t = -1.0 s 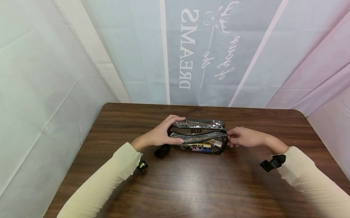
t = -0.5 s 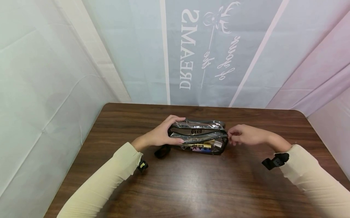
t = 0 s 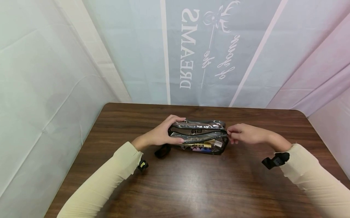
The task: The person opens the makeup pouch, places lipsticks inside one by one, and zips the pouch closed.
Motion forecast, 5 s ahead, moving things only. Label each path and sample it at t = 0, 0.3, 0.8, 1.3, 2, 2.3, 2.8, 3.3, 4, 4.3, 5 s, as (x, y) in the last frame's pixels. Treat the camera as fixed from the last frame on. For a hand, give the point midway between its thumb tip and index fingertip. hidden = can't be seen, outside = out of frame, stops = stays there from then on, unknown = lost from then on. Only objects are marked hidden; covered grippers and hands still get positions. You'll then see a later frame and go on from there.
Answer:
right hand: (235, 139) (235, 138) (235, 136) (236, 131) (235, 128) (235, 128) (233, 129) (233, 131) (232, 128) (230, 126) (224, 128)

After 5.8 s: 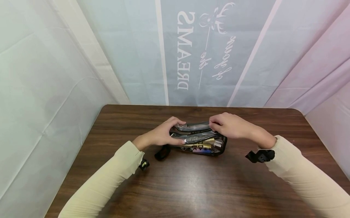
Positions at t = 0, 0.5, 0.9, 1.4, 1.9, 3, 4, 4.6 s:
right hand: (216, 129) (211, 128) (205, 129) (199, 129) (196, 127) (204, 130) (211, 125) (215, 124)

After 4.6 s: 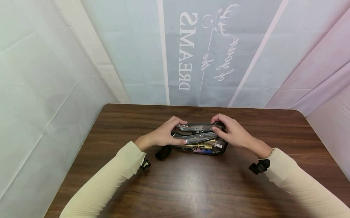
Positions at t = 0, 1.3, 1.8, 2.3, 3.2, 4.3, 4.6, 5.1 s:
left hand: (190, 133) (189, 133) (191, 133) (194, 129) (206, 138) (204, 134) stops

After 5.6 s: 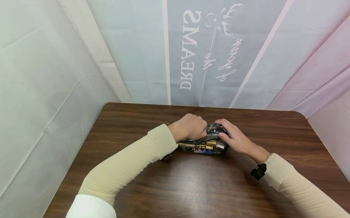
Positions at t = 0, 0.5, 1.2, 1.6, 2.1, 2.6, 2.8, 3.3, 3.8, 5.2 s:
left hand: (205, 133) (201, 130) (197, 125) (195, 127) (193, 126) (187, 124) (185, 123) (180, 122) (172, 123) (164, 132)

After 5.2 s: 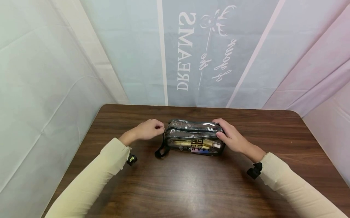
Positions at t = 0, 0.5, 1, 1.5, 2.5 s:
left hand: (161, 132) (161, 133) (162, 134) (163, 135) (163, 142)

